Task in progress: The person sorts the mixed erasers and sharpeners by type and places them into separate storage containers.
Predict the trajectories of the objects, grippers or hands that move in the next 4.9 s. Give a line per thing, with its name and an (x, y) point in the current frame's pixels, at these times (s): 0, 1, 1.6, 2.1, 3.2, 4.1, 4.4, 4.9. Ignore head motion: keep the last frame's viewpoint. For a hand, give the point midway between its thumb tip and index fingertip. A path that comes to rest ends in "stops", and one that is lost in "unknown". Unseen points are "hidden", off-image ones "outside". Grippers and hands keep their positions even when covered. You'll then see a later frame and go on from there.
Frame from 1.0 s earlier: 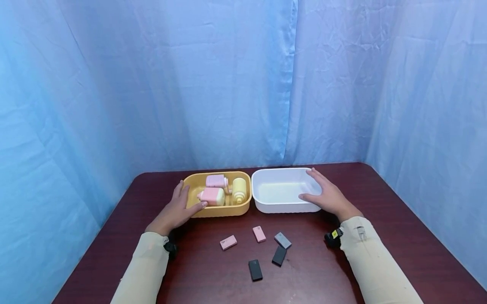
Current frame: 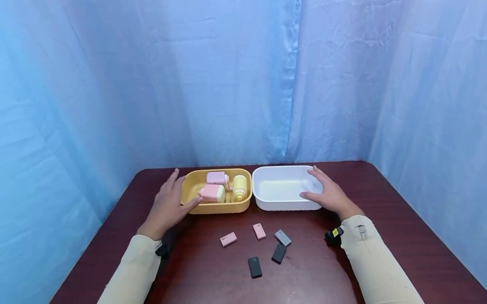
pink eraser: (228, 239) (228, 239) (228, 239) (228, 239) (229, 240) (234, 234) (237, 228) (243, 217)
left hand: (198, 187) (226, 224) (228, 242) (227, 244) (229, 242) (234, 235) (236, 229) (243, 220)

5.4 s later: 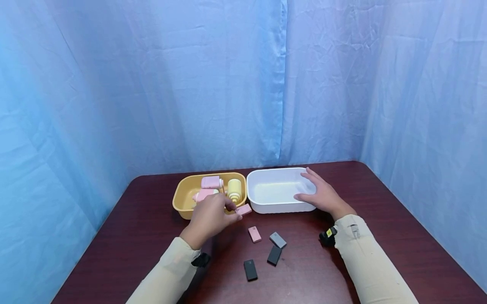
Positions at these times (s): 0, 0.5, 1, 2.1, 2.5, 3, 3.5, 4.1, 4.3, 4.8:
pink eraser: (243, 209) (250, 202) (259, 192) (268, 184) (265, 190) (262, 194) (262, 199) stops
left hand: (243, 214) (250, 205) (258, 194) (268, 187) (268, 188) (267, 188) (265, 187) (262, 189) (260, 190) (258, 194)

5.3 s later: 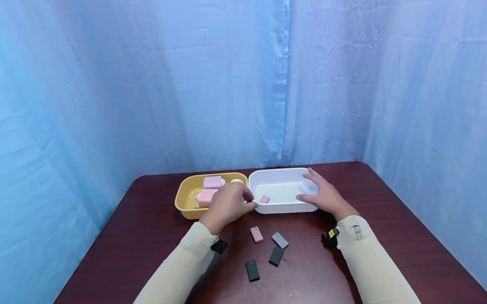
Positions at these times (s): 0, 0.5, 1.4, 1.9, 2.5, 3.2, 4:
left hand: (260, 201) (260, 209) (261, 224) (262, 235) (261, 236) (260, 237) (261, 232)

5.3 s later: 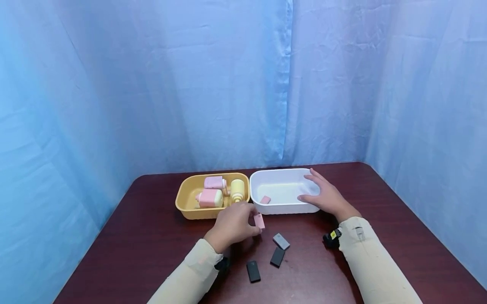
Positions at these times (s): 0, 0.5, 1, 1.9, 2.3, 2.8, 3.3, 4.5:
pink eraser: (259, 221) (262, 213) (264, 205) (264, 192) (264, 186) (267, 184) (267, 183) (276, 201)
left hand: (263, 223) (265, 214) (267, 206) (268, 193) (268, 187) (270, 184) (270, 183) (272, 188)

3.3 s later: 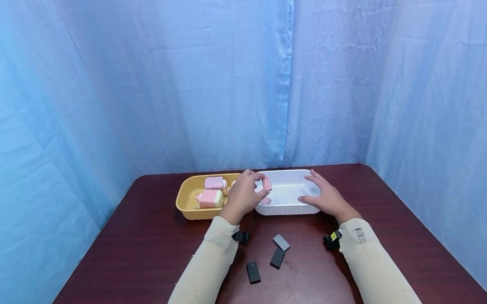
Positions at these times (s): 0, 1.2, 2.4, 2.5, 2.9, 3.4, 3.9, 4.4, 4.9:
pink eraser: (267, 184) (276, 202) stops
left hand: (271, 184) (273, 189) (284, 208) (284, 210) (285, 219) (285, 226) (284, 232) (282, 235) (282, 236)

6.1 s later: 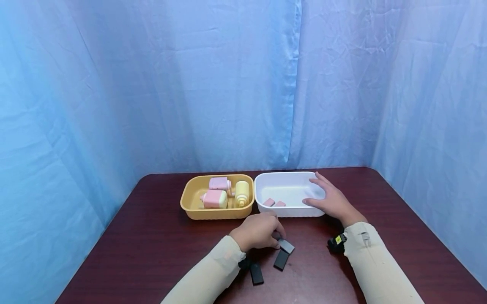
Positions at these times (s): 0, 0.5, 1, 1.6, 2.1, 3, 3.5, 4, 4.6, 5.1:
gray eraser: (286, 246) (288, 246) (289, 242) (290, 235) (291, 231) (291, 220) (292, 205) (288, 192) (281, 186) (277, 184)
left hand: (285, 242) (286, 241) (287, 238) (288, 232) (289, 228) (290, 218) (291, 204) (287, 192) (281, 187) (277, 185)

